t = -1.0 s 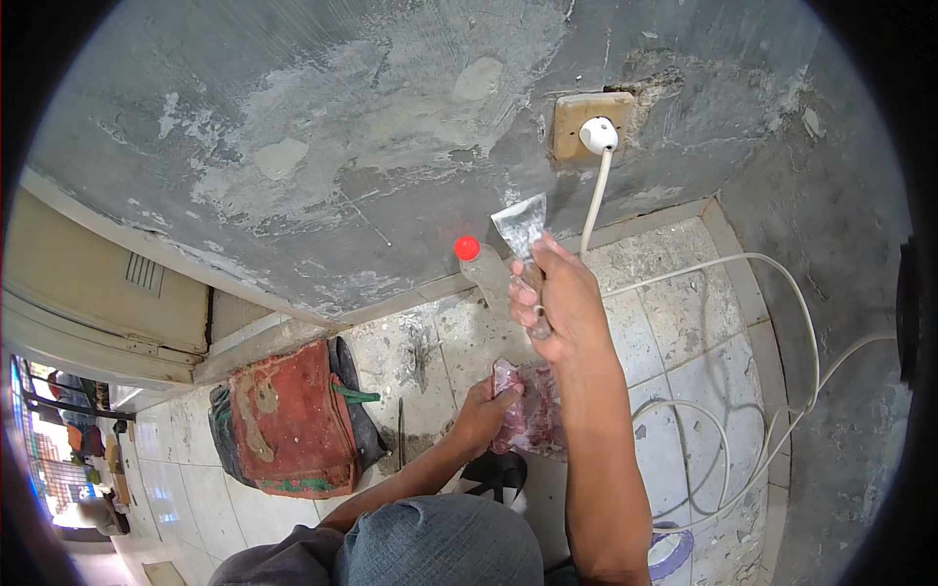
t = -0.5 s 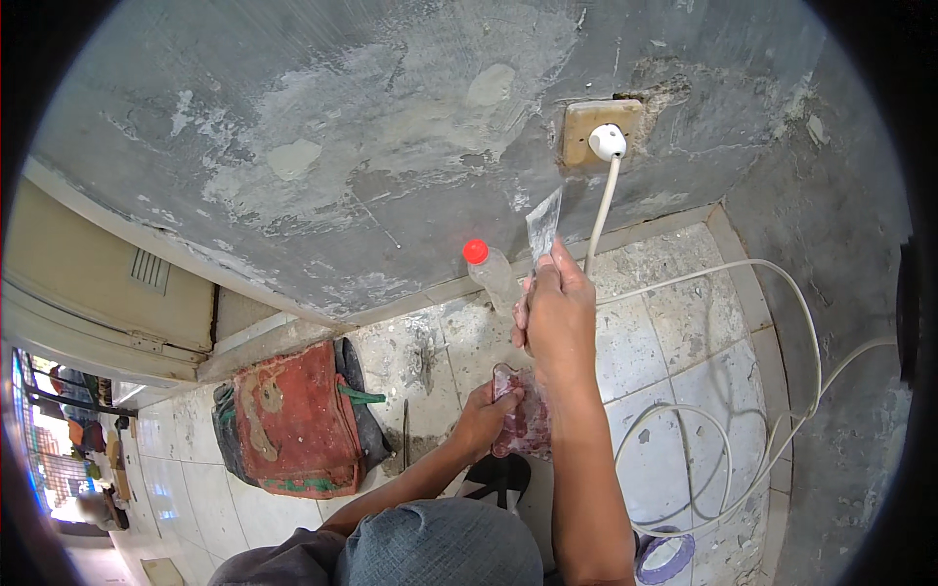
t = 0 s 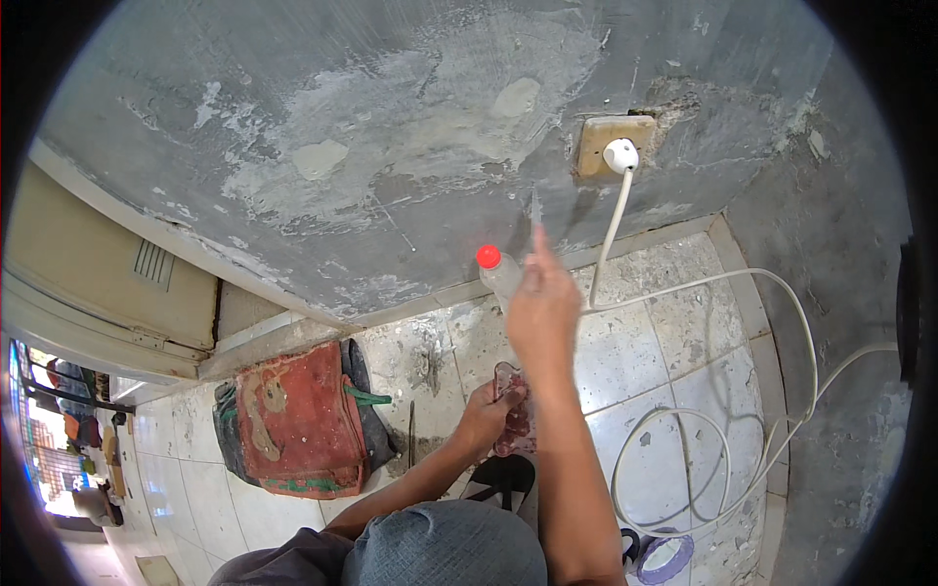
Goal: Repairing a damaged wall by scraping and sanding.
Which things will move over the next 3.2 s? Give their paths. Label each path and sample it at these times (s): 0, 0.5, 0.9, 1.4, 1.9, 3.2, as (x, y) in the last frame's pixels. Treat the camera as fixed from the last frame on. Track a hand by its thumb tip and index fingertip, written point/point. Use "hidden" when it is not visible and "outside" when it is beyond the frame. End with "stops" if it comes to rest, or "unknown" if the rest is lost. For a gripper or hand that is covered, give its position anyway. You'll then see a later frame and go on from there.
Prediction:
metal putty knife: (536, 234) (505, 246) (541, 245) (537, 212) (443, 259) (768, 380)
dusty red sandpaper sheet: (519, 413) (519, 426) (534, 411) (518, 412) (552, 401) (581, 331)
left hand: (518, 391)/(523, 397) (524, 389)/(526, 397) (523, 384)/(529, 390) (523, 398)/(527, 398) (527, 384)/(531, 383) (556, 302)/(562, 294)
right hand: (533, 270)/(540, 231) (513, 277)/(511, 238) (537, 279)/(534, 252) (521, 269)/(534, 225) (464, 289)/(463, 240) (776, 404)/(760, 414)

